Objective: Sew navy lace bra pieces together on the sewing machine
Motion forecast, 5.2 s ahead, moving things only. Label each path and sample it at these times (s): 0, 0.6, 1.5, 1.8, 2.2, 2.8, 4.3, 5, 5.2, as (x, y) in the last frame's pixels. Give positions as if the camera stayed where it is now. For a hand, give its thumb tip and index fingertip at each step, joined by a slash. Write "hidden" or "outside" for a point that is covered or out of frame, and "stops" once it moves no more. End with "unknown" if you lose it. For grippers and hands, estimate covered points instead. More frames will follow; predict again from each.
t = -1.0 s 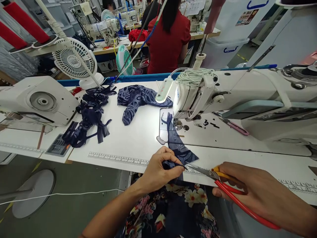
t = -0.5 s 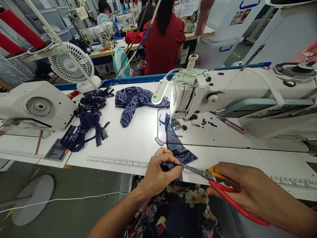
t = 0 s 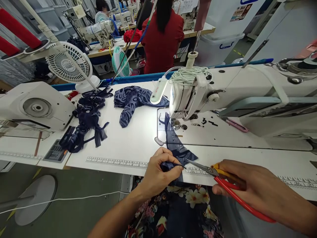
red and yellow handled scissors: (222, 177) (222, 180) (227, 168) (233, 151) (235, 146) (242, 146) stops
sheer navy bra band: (176, 157) (176, 158) (178, 160) (172, 164) (161, 177) (173, 166) (194, 164) (186, 164) (185, 156)
left hand: (181, 166)/(182, 167) (185, 170)/(186, 168) (177, 159)/(175, 162) (159, 148)/(157, 151) (149, 158)/(147, 158) (166, 163)/(166, 166) (186, 162)/(185, 161) (164, 158)/(170, 147) (171, 147)/(173, 130)
right hand: (212, 185)/(223, 183) (213, 189)/(223, 182) (218, 174)/(230, 171) (236, 155)/(241, 152) (236, 157)/(231, 151) (166, 182)/(167, 182) (208, 158)/(206, 154) (206, 154)/(203, 152) (199, 156)/(197, 156)

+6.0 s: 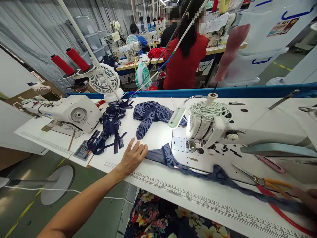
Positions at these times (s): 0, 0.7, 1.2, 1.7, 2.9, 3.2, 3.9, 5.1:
sheer navy bra band: (217, 175) (198, 179) (198, 174) (184, 159) (227, 178) stops
joined pair of navy lace bra cups: (153, 114) (153, 114) (153, 114) (153, 114) (147, 115) (139, 117) (151, 161) (143, 153)
left hand: (141, 151)/(151, 146) (188, 171)/(192, 157) (189, 163)/(191, 152) (143, 160)/(146, 159) (129, 115)/(131, 113) (115, 117)/(118, 114) (136, 139)/(142, 136) (124, 160)/(127, 156)

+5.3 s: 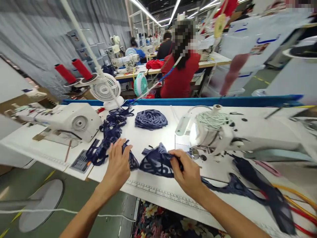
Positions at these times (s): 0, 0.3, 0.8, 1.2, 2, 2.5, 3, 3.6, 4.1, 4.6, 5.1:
sheer navy bra band: (234, 185) (234, 185) (236, 182) (233, 185) (212, 195) (208, 188) (209, 186) (211, 186) (210, 186) (206, 181) (236, 180)
joined pair of navy lace bra cups: (144, 163) (153, 161) (155, 169) (153, 177) (153, 175) (154, 172) (155, 170) (156, 170) (155, 171) (156, 169) (160, 167)
left hand: (126, 158)/(135, 147) (171, 165)/(179, 164) (186, 157)/(182, 157) (187, 162)/(186, 163) (187, 162)/(184, 161) (192, 170)/(195, 163) (192, 166)/(195, 160) (192, 166)/(195, 159) (192, 166)/(195, 160) (195, 175)/(193, 168) (186, 166)/(189, 166)
right hand: (173, 157)/(168, 154) (182, 170)/(178, 166) (204, 174)/(191, 168) (198, 182)/(192, 177) (201, 171)/(192, 163) (202, 165)/(194, 157) (205, 164)/(200, 163) (213, 162)/(210, 156) (215, 163)/(209, 159) (209, 173)/(203, 169) (200, 183)/(194, 176)

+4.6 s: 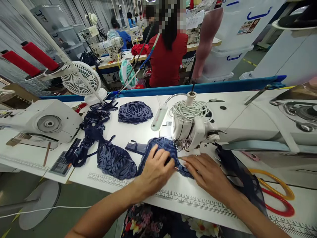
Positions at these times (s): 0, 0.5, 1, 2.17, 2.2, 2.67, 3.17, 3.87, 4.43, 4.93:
sheer navy bra band: (186, 172) (214, 169) (215, 167) (211, 161) (211, 160) (198, 166) (197, 190) (190, 179) (182, 180) (183, 179)
joined pair of navy lace bra cups: (139, 164) (142, 162) (143, 159) (144, 154) (144, 154) (143, 152) (141, 150) (148, 151) (150, 148) (151, 146)
left hand: (176, 167)/(174, 160) (167, 159)/(171, 159) (172, 162)/(176, 161) (172, 154)/(174, 155) (172, 153)/(174, 154) (167, 154)/(175, 151) (164, 154)/(173, 152) (169, 155)/(175, 156) (170, 153)/(175, 155) (168, 160)/(178, 155)
right hand: (188, 165)/(183, 161) (179, 175)/(175, 168) (181, 176)/(177, 170) (181, 170)/(177, 162) (181, 170)/(177, 161) (196, 178)/(196, 164) unknown

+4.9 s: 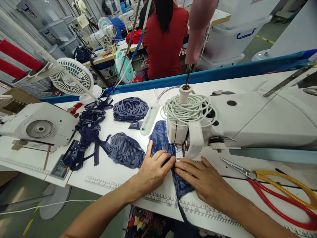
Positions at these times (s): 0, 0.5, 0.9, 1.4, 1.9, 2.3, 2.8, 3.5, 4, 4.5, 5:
sheer navy bra band: (182, 185) (182, 180) (181, 180) (182, 180) (178, 171) (176, 173) (174, 172) (174, 172) (171, 172) (151, 194) (151, 198)
joined pair of navy lace bra cups: (146, 148) (144, 143) (145, 144) (146, 142) (145, 141) (147, 142) (146, 141) (146, 142) (145, 141) (146, 140) (146, 143)
left hand: (165, 164)/(176, 158) (160, 154)/(168, 152) (161, 156)/(171, 156) (164, 161)/(176, 157) (164, 155)/(174, 151) (166, 158)/(168, 160) (161, 156)/(172, 153) (166, 157)/(175, 151) (167, 152)/(171, 151) (165, 158)/(170, 157) (168, 161)/(174, 157)
right hand: (199, 178)/(176, 170) (200, 172)/(174, 164) (200, 174)/(177, 169) (197, 174)/(177, 167) (198, 170)/(175, 159) (199, 171)/(175, 163) (199, 174)/(175, 167) (196, 177)/(176, 169) (196, 171)/(174, 164) (190, 171)/(172, 161) (190, 172)/(173, 168)

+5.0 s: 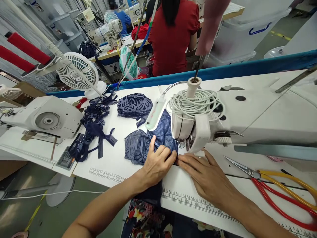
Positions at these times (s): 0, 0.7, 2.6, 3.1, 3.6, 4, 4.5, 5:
sheer navy bra band: (153, 190) (152, 186) (153, 187) (154, 189) (153, 187) (153, 185) (150, 183) (150, 182)
left hand: (170, 156)/(177, 153) (168, 152)/(176, 148) (174, 148)/(173, 143) (173, 148)/(174, 148) (172, 146)/(173, 146) (171, 144)/(173, 144) (168, 149)/(174, 149) (169, 147)/(174, 148)
right hand: (192, 168)/(175, 163) (191, 165)/(178, 157) unknown

